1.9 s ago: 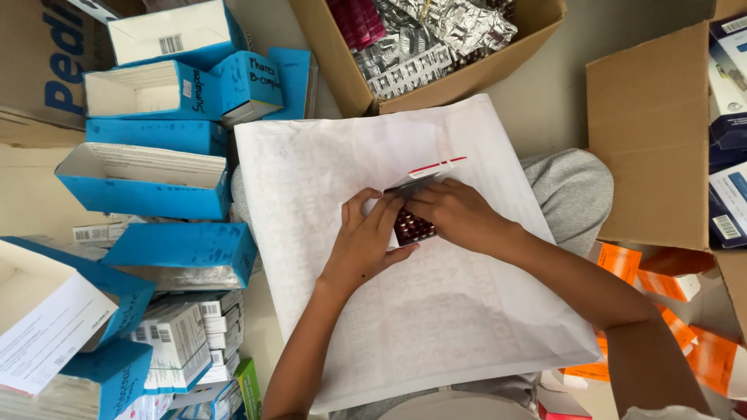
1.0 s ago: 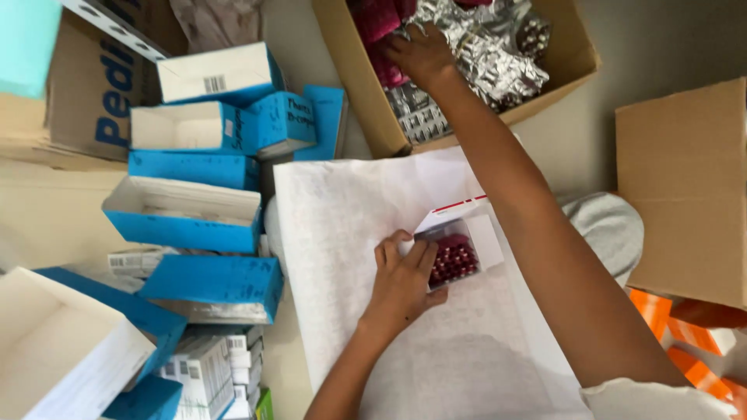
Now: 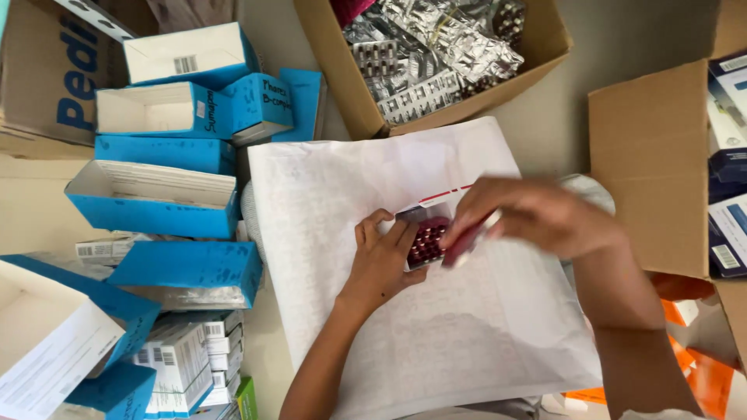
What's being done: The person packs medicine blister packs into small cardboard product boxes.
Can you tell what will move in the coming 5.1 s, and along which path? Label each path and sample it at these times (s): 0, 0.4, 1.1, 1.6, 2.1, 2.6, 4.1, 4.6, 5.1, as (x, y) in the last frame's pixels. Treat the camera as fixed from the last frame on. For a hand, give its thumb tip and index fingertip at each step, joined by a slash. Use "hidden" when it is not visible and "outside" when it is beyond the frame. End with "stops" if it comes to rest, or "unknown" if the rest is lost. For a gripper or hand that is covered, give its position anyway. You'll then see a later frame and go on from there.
red and white amoxicillin box: (427, 237) (435, 239) (435, 243) (438, 242) (440, 240) (443, 238) (445, 248) (441, 248) (448, 248)
maroon capsule blister pack: (469, 238) (430, 225) (431, 243) (436, 249) (441, 246) (444, 244) hidden hidden hidden
maroon capsule blister pack: (375, 57) (375, 57) (375, 57) (375, 57) (375, 57) (377, 54) (444, 252) (445, 256) (449, 251)
left hand: (421, 270)/(417, 227) (425, 275)/(421, 229) (430, 272)/(409, 233) (432, 273)/(425, 229) (432, 274)/(422, 232) (432, 273)/(422, 236) (432, 283)/(422, 229) (430, 281)/(427, 232) (437, 286)/(432, 232)
right hand: (488, 224)/(472, 216) (442, 222)/(442, 209) (446, 235)/(440, 225) (449, 236)/(436, 227) (405, 62)/(407, 59) (388, 66)/(387, 45) (473, 239)/(455, 222) (454, 236)/(441, 227) unknown

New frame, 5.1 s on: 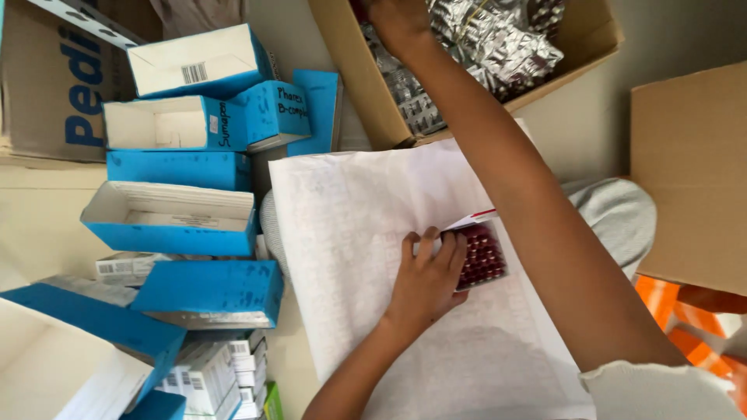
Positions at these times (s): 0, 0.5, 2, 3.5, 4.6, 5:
maroon capsule blister pack: hidden hidden (469, 260) (475, 255) (493, 245) hidden
maroon capsule blister pack: hidden hidden hidden outside (463, 261) (467, 256)
left hand: (463, 292)/(461, 238) (457, 292)/(454, 236) (454, 289)/(444, 247) (458, 291)/(446, 244) (458, 292)/(437, 233) (458, 296)/(439, 232)

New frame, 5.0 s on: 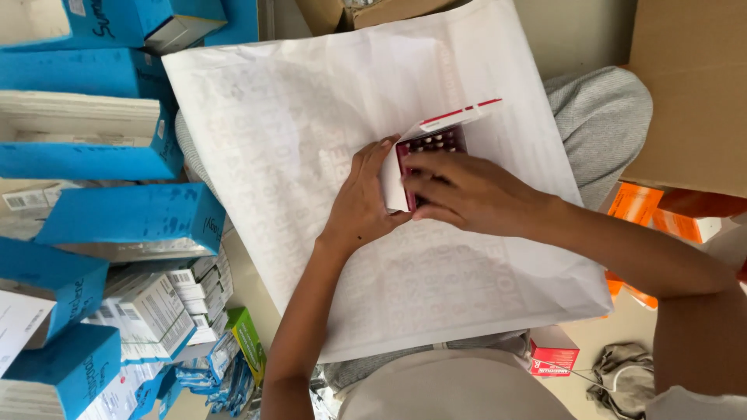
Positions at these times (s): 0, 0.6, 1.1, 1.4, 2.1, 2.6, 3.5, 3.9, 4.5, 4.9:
red and white amoxicillin box: (428, 167) (425, 169) (431, 173) (424, 178) (432, 171) (429, 169) (425, 167) (426, 170) (426, 163) (449, 174)
maroon capsule blister pack: (423, 166) (421, 163) (431, 175) (421, 180) (449, 199) hidden hidden hidden hidden hidden
left hand: (419, 212)/(391, 139) (419, 210)/(388, 142) (424, 223)/(398, 174) (427, 215)/(388, 186) (426, 209)/(426, 183) (428, 218)/(405, 164) (426, 211)/(426, 202) (428, 209)/(429, 204) (422, 207)/(429, 185) (437, 200)/(427, 160)
right hand: (425, 221)/(409, 196) (415, 234)/(408, 185) (463, 199)/(466, 164) (454, 203)/(447, 179) (476, 157)/(513, 78) (455, 199)/(451, 177) (453, 202)/(454, 187) (452, 202)/(458, 193) (452, 197)/(455, 186) (473, 202)/(472, 130)

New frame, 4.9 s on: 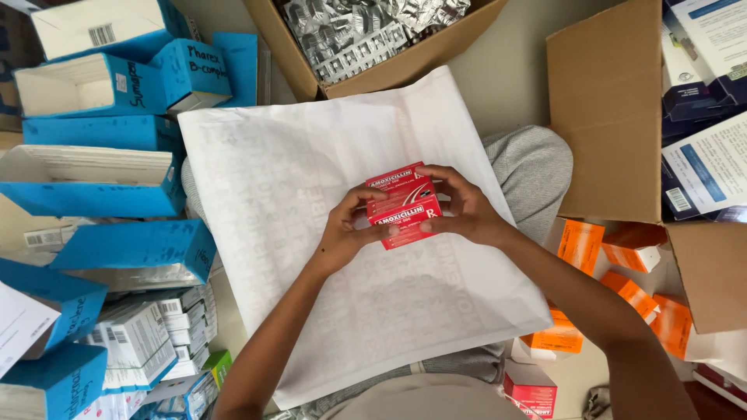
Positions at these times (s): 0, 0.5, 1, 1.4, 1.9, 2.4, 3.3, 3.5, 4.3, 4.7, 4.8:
red and white amoxicillin box: (403, 208) (408, 207) (432, 190) (631, 67) outside outside hidden hidden hidden hidden hidden
left hand: (394, 230)/(385, 197) (392, 206)/(389, 190) (408, 195)/(398, 157) (575, 92)/outside outside outside outside outside (397, 197)/(402, 168) (391, 192)/(389, 156) (391, 195)/(389, 159)
right hand: (424, 231)/(419, 172) (426, 213)/(423, 171) (459, 197)/(452, 152) (680, 103)/outside outside outside outside unknown

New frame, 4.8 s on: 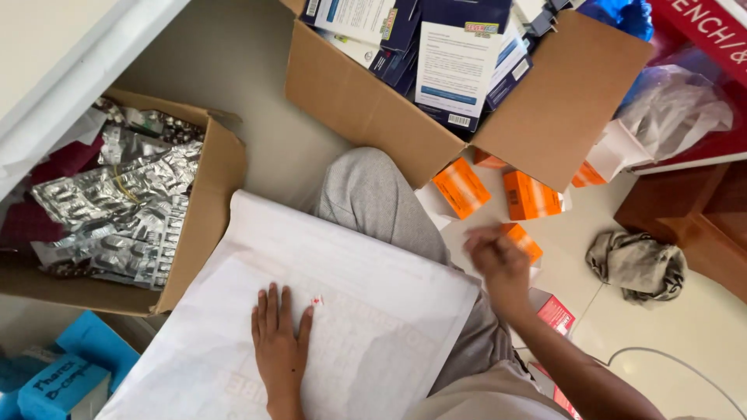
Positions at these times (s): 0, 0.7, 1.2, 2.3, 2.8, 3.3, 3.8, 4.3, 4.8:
red and white amoxicillin box: (552, 316) (552, 316) (540, 314) (230, 334) (227, 388) (234, 404) (242, 347) (254, 345) (261, 331)
left hand: (309, 310)/(284, 288) (315, 315)/(291, 295) (317, 311)/(292, 290) (267, 353)/(239, 318) (261, 355)/(230, 332) (310, 356)/(225, 336) (290, 338)/(244, 309) (284, 352)/(265, 327) (301, 333)/(281, 303)
right hand: (479, 249)/(472, 243) (526, 267)/(552, 257) (523, 292)/(552, 278) (274, 317)/(218, 327) (280, 356)/(256, 335) (287, 388)/(267, 364) (229, 262)/(237, 270) (184, 262)/(210, 250) (90, 223)/(77, 212)

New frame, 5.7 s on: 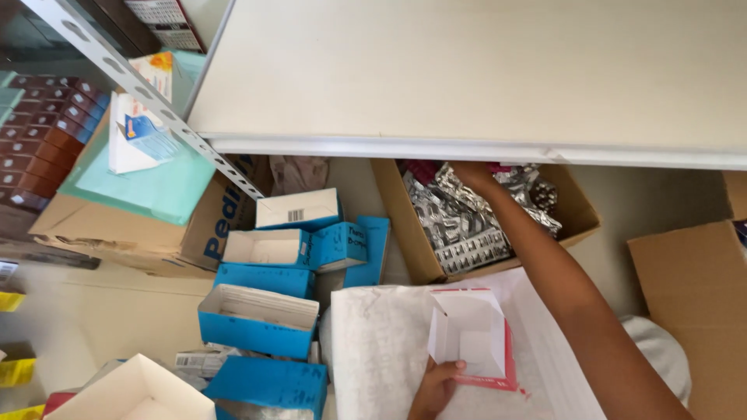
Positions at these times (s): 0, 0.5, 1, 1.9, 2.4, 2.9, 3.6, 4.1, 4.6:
red and white amoxicillin box: (472, 338) (474, 344) (488, 349) (498, 371) (489, 370) (483, 355) (491, 360) (490, 367) (494, 369)
folded white paper leaflet: hidden (590, 286) (479, 361) (492, 373) (475, 370) (481, 354) (483, 367) stops
left hand: (458, 367)/(454, 330) (462, 371)/(458, 336) (482, 380)/(453, 330) (498, 410)/(469, 335) (487, 403)/(459, 333) (471, 385)/(452, 329) (469, 380)/(461, 333) (469, 384)/(461, 335) (474, 388)/(461, 332)
right hand: (442, 155)/(442, 147) (648, 277)/(606, 293) (488, 373)/(494, 375) (509, 382)/(507, 378) (494, 389)/(482, 373) (487, 389)/(470, 368) (486, 252)/(480, 234) (501, 210)/(502, 207) (539, 206)/(540, 202)

